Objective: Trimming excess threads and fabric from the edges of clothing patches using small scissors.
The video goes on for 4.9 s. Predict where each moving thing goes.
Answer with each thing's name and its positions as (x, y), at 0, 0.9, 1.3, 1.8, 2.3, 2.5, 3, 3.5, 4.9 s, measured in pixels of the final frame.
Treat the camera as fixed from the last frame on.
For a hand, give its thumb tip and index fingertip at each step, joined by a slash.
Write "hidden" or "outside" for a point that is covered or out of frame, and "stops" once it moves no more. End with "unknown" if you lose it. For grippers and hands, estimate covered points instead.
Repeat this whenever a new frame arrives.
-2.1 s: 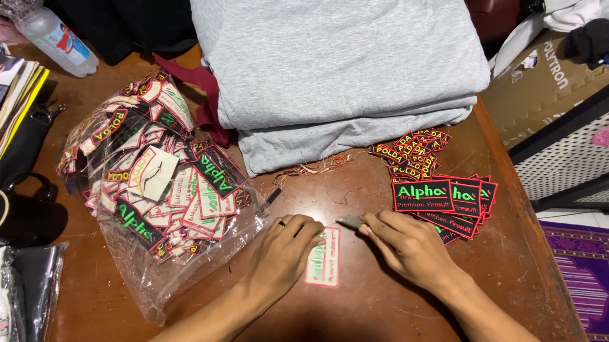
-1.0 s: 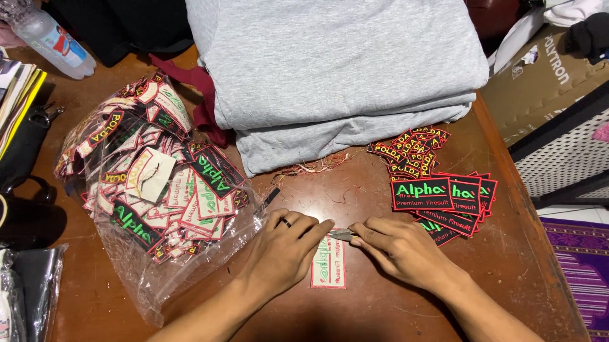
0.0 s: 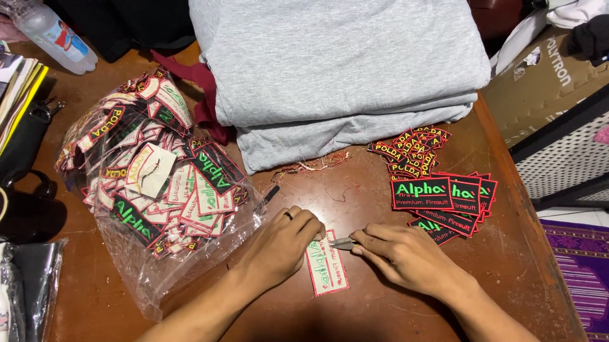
small yellow-handled thread snips: (352, 245) (353, 244) (351, 242) (344, 241) (339, 241) (338, 241) (337, 238) (342, 237) (345, 245)
left hand: (302, 237)/(317, 233) (319, 237)/(318, 239) (315, 226)/(318, 235) (314, 226)/(318, 235) (313, 226)/(318, 235) (313, 225)/(316, 235) (306, 226)/(316, 233) (309, 222)/(317, 230) (320, 238)/(320, 239)
right hand: (357, 252)/(353, 241) (359, 251)/(359, 244) (358, 251)/(353, 239) (348, 248)/(343, 239) (343, 248)/(336, 234) (341, 250)/(333, 232) (341, 247)/(333, 232) (347, 246)/(339, 232) (349, 254)/(339, 241)

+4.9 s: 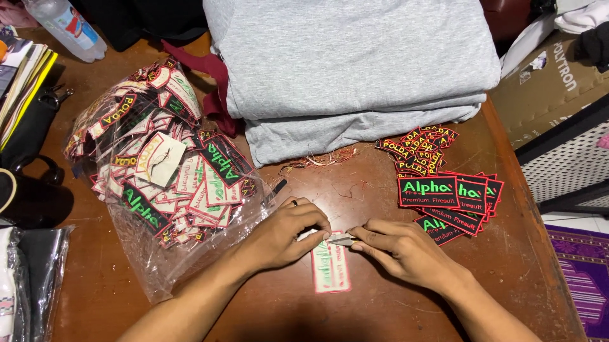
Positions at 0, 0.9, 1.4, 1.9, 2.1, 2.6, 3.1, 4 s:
Alpha embroidered patch with white backing: (330, 262) (340, 266) (343, 270) (342, 270) (342, 270) (343, 269) (342, 269) (340, 259)
right hand: (357, 249)/(347, 236) (363, 243)/(349, 230) (357, 242)/(345, 232) (352, 244)/(339, 231) (352, 244)/(340, 232) (350, 243)/(339, 231) (350, 244)/(341, 232) (349, 239)/(343, 229)

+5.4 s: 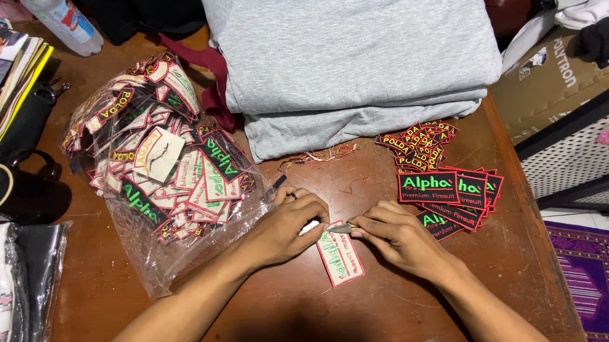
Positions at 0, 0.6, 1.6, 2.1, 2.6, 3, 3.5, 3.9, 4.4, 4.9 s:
Alpha embroidered patch with white backing: (340, 254) (338, 254) (338, 253) (333, 247) (332, 240) (330, 236) (329, 237) (331, 235) (328, 229) (325, 223)
small yellow-handled thread snips: (351, 228) (350, 229) (368, 221) (367, 230) (368, 227) (365, 231) (366, 231) (363, 229) (370, 226) (363, 231)
left hand: (328, 225)/(323, 227) (325, 225)/(323, 225) (323, 224)/(326, 223) (331, 240)/(332, 233) (326, 238)/(337, 230) (326, 247)/(344, 226) (324, 243)/(344, 225) (326, 245)/(343, 224) (326, 235)/(335, 227) (332, 237)/(331, 238)
right hand: (354, 233)/(347, 226) (351, 235)/(346, 226) (373, 232)/(360, 214) (372, 238)/(356, 224) (373, 232)/(357, 219) (369, 238)/(352, 222) (373, 236)/(355, 222) (369, 237)/(356, 218) (375, 235)/(360, 220) (366, 243)/(355, 223)

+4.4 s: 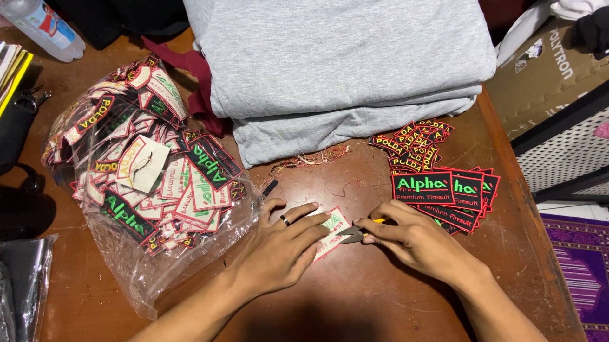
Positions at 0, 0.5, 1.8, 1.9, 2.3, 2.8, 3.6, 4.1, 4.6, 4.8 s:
Alpha embroidered patch with white backing: (320, 237) (316, 231) (314, 232) (314, 232) (317, 233) (324, 228) stops
small yellow-handled thread snips: (363, 232) (355, 237) (350, 238) (349, 238) (355, 233) (356, 232) (363, 220) stops
left hand: (318, 243)/(327, 234) (323, 245)/(322, 245) (324, 239)/(318, 237) (324, 239)/(318, 236) (281, 206)/(289, 215) (319, 242)/(314, 220) (318, 240)/(315, 212) stops
right hand: (368, 241)/(352, 226) (359, 249)/(348, 229) (354, 247)/(343, 234) (353, 249)/(343, 234) (358, 242)/(350, 231) (361, 242)/(354, 232) (368, 233)/(358, 208) (371, 228)/(359, 210) stops

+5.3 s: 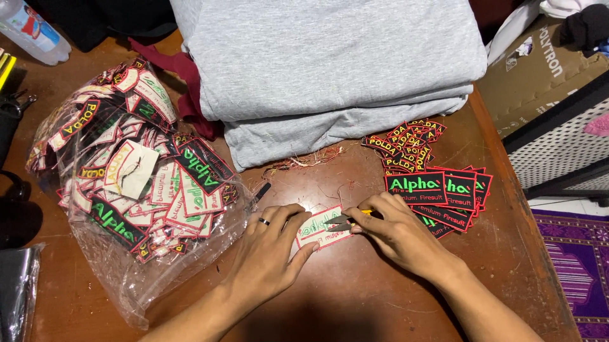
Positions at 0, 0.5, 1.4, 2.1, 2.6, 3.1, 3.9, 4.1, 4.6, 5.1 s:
Alpha embroidered patch with white backing: (322, 229) (320, 229) (308, 227) (308, 228) (309, 227) (318, 226) (316, 231) stops
small yellow-handled thread snips: (350, 221) (352, 236) (335, 238) (343, 238) (341, 238) (343, 238) (353, 225) stops
left hand: (315, 245)/(310, 215) (316, 245)/(307, 218) (317, 244)/(299, 224) (318, 247)/(299, 224) (319, 246)/(299, 225) (314, 241)/(305, 218) (319, 251)/(313, 233) stops
right hand: (356, 231)/(343, 214) (354, 249)/(349, 232) (340, 254)/(336, 224) (348, 248)/(333, 232) (345, 248)/(333, 230) (348, 249)/(335, 229) (359, 231)/(343, 215) (358, 230)/(343, 219) stops

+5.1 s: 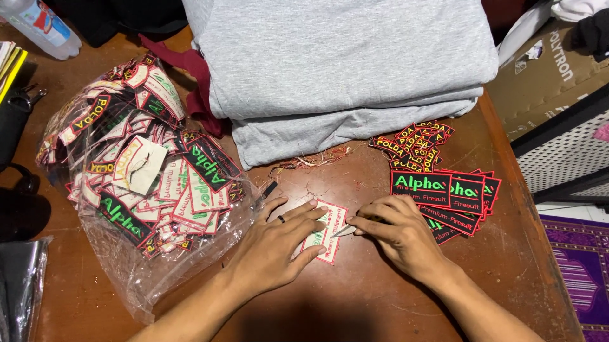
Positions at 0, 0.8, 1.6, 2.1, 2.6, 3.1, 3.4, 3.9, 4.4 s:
Alpha embroidered patch with white backing: (324, 232) (325, 231) (324, 232) (324, 232) (324, 232) (333, 230) (331, 251) (327, 254) (326, 251)
small yellow-handled thread snips: (357, 227) (353, 231) (351, 233) (366, 212) (344, 279) (337, 276) (371, 270) (378, 248) (416, 221)
left hand: (323, 249)/(320, 231) (307, 241)/(329, 226) (311, 241)/(330, 226) (286, 233)/(318, 210) (291, 222)/(304, 210) (312, 241)/(328, 231) (331, 260)/(321, 213) (324, 244)/(329, 245) (318, 240)/(326, 239)
right hand: (362, 230)/(349, 222) (366, 230)/(345, 223) (358, 233)/(343, 226) (370, 218)/(360, 200) (322, 274)/(331, 242) (324, 261)/(335, 240) (350, 252)/(341, 245) (336, 260)/(349, 209) (393, 201)/(377, 191)

